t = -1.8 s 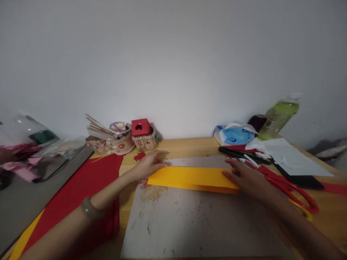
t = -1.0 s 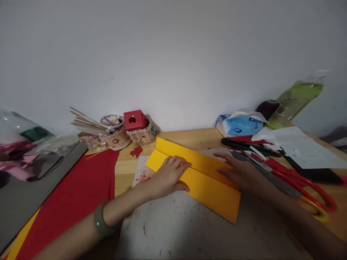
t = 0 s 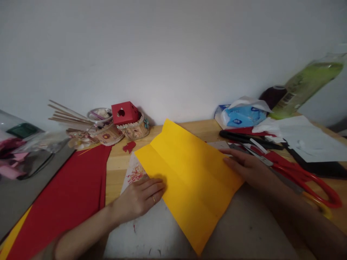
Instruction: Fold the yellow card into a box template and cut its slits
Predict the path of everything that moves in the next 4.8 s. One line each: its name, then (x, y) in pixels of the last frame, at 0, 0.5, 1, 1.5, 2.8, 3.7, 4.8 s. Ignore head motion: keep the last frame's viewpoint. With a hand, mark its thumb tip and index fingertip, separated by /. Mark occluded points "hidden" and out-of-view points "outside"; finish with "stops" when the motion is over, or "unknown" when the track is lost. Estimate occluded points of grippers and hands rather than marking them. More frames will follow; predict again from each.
yellow card sheet: (189, 178) (185, 175) (184, 170) (184, 170) (171, 167) (172, 164) (171, 164)
steel ruler: (274, 173) (274, 173) (274, 173) (274, 173) (264, 164) (267, 210) (252, 195)
left hand: (159, 196)/(165, 190) (155, 189)/(160, 185) (152, 179)/(156, 175) (162, 191)/(163, 177) (201, 206)/(201, 185) (193, 200)/(206, 201) (192, 199)/(206, 200)
right hand: (222, 156)/(214, 153) (221, 160)/(215, 154) (218, 164)/(214, 156) (219, 161)/(215, 153) (245, 158)/(247, 151) (228, 199)/(238, 206) (216, 186)/(228, 195)

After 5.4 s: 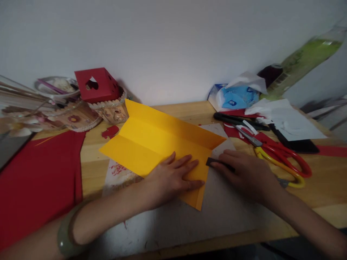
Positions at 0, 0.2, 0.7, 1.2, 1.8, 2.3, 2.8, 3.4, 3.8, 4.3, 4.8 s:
yellow card sheet: (164, 149) (165, 150) (166, 151) (166, 152) (171, 152) (167, 140) (168, 140) (167, 138) (170, 137) stops
steel ruler: (245, 172) (252, 163) (248, 160) (262, 155) (262, 157) (262, 157) (262, 157) (259, 158) (241, 163) (232, 159) (229, 157)
left hand: (187, 184)/(202, 183) (188, 184)/(200, 185) (198, 175)/(207, 162) (195, 170)/(203, 162) (183, 186)/(196, 180) (192, 161)/(189, 150) (196, 164)/(210, 159) (192, 165)/(205, 169) (188, 164)/(202, 171) (185, 162)/(201, 170) (183, 161)/(201, 171)
right hand: (213, 162)/(219, 169) (220, 148)/(226, 154) (216, 150)/(223, 155) (236, 139)/(238, 139) (212, 185)/(207, 182) (217, 181)/(212, 180) (224, 190)/(209, 185) (233, 145)/(234, 141) (225, 172)/(210, 176) (222, 177)/(208, 180) (227, 176)/(208, 178)

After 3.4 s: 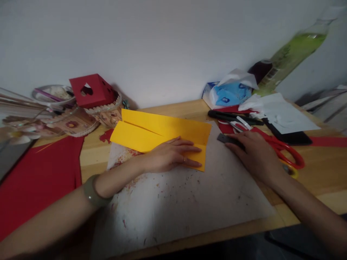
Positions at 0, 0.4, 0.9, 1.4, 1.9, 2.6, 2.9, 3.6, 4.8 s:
yellow card sheet: (163, 138) (165, 137) (165, 137) (166, 137) (162, 138) (167, 156) (162, 162) (153, 176) (151, 178)
steel ruler: (252, 152) (232, 158) (224, 155) (220, 153) (257, 139) (240, 173) (246, 174) (226, 170) (228, 180)
left hand: (187, 162)/(201, 166) (184, 162)/(198, 168) (181, 160)/(197, 167) (179, 160)/(197, 168) (193, 150)/(201, 141) (193, 150)/(210, 150) (188, 178)/(194, 187) (173, 193)/(189, 200) (174, 193)/(189, 200)
right hand: (227, 141)/(229, 137) (218, 168)/(204, 172) (216, 173)/(203, 176) (219, 171)/(203, 175) (248, 129)/(246, 125) (222, 168)/(213, 164) (233, 176)/(213, 172) (208, 182)/(198, 183) (234, 206)/(211, 204)

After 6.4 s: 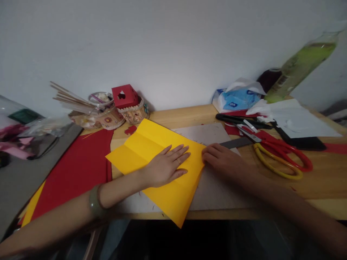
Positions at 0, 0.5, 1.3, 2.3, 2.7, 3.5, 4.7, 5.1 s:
yellow card sheet: (161, 166) (164, 164) (162, 168) (161, 163) (162, 159) (161, 159) (165, 161) (164, 163)
steel ruler: (230, 144) (230, 144) (230, 144) (228, 146) (219, 157) (226, 165) (231, 149) (231, 149)
left hand: (187, 173)/(189, 155) (186, 173)/(190, 154) (188, 161)/(193, 160) (179, 169)/(192, 168) (177, 166)/(189, 171) (177, 165)/(188, 168) (199, 208)/(210, 199) (213, 224)/(220, 209)
right hand: (208, 158)/(203, 164) (214, 174)/(208, 171) (209, 171)/(204, 165) (212, 150)/(204, 148) (211, 158)/(204, 163) (226, 176)/(210, 178) (213, 144)/(211, 144) (210, 144)/(209, 142)

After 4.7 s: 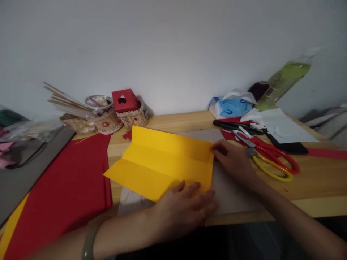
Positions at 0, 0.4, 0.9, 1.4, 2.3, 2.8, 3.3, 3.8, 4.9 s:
yellow card sheet: (167, 167) (167, 169) (166, 171) (178, 170) (177, 161) (161, 195) (158, 196) (161, 176) (189, 163)
left hand: (204, 215)/(213, 204) (220, 230)/(224, 215) (230, 239)/(233, 219) (200, 241)/(215, 229) (143, 185)/(149, 176) (158, 202)/(163, 194) (190, 152)/(199, 147) (192, 135)/(195, 135) (166, 187)/(176, 183)
right hand: (214, 149)/(212, 150) (210, 150)/(209, 147) (210, 149)/(209, 144) (216, 145)/(216, 135) (234, 156)/(225, 152) (219, 182)/(210, 173) (216, 186)/(207, 174) (216, 174)/(209, 169) unknown

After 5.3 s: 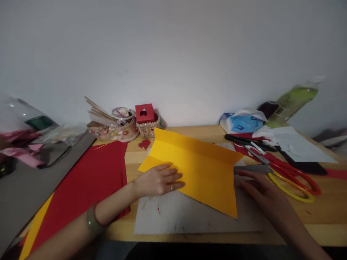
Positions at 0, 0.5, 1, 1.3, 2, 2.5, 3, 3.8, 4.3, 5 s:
right hand: (241, 181)/(236, 173) (241, 184)/(233, 179) (235, 187)/(230, 184) (235, 188)/(231, 185) (238, 187)/(231, 181) (238, 181)/(234, 176) (232, 176)/(226, 173) (229, 177)/(226, 176) (233, 177)/(228, 175) (235, 176)/(228, 174)

